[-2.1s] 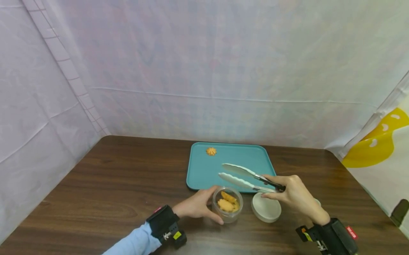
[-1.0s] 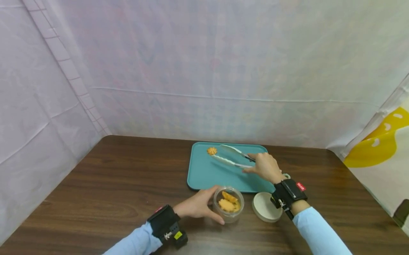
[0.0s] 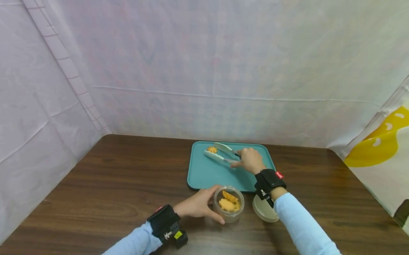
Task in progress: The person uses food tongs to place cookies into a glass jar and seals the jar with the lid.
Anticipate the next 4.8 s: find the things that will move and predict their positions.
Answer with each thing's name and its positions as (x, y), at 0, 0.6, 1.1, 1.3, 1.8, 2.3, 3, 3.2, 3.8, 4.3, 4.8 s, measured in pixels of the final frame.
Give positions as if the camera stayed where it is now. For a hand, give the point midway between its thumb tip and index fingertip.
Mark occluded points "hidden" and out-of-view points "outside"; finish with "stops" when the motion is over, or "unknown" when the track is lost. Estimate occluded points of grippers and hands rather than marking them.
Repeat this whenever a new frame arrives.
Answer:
metal food tongs with mint-green tips: (235, 159) (235, 158) (241, 159) (243, 161) (249, 164) (255, 171) (269, 188) (272, 192) (272, 206) stops
golden swirl cookie: (212, 149) (213, 149) (218, 151) (219, 151) (221, 154) (223, 159) (229, 175) (230, 180) (229, 200) stops
right hand: (232, 160) (233, 159) (240, 162) (242, 163) (248, 168) (255, 174) (270, 190) (274, 194) (274, 208) stops

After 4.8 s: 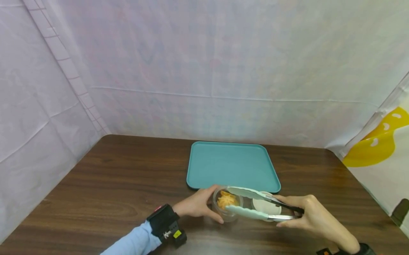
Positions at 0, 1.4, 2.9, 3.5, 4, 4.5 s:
metal food tongs with mint-green tips: (270, 208) (305, 182) (326, 187) (329, 189) (325, 193) (324, 194)
right hand: (272, 210) (302, 184) (322, 193) (319, 195) (316, 197) (308, 188)

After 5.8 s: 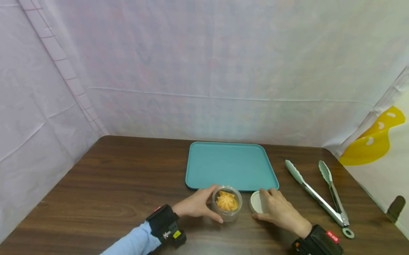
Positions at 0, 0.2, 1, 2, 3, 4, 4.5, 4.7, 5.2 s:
round white jar lid: (264, 203) (262, 200) (236, 196) (230, 198) stops
right hand: (254, 202) (253, 197) (228, 193) (221, 197) (217, 197) (218, 194) (219, 193) (221, 195) (223, 198)

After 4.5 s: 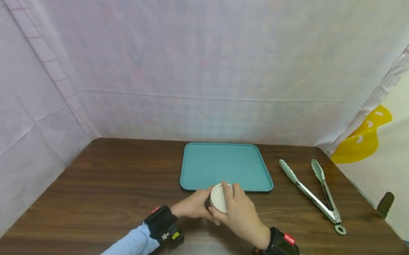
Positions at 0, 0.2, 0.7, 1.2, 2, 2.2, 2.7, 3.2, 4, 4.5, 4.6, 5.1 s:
right hand: (214, 194) (216, 196) (218, 199) (216, 197) (217, 198) (216, 198) (216, 197) (216, 197) (217, 197) (218, 196) (218, 197) (224, 197)

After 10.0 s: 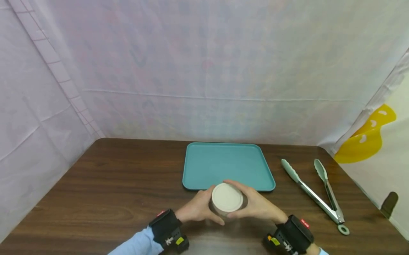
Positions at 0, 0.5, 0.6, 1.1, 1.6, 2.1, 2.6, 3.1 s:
round white jar lid: (227, 198) (227, 198) (227, 198) (227, 198) (225, 198) (201, 186) (169, 165) hidden
clear glass cookie jar: (226, 205) (226, 205) (226, 206) (226, 205) (224, 205) (201, 193) (169, 172) hidden
left hand: (223, 204) (223, 204) (223, 204) (223, 204) (221, 204) (199, 190) (167, 171) unknown
right hand: (224, 195) (224, 196) (224, 195) (225, 196) (223, 200) (201, 189) (176, 170) unknown

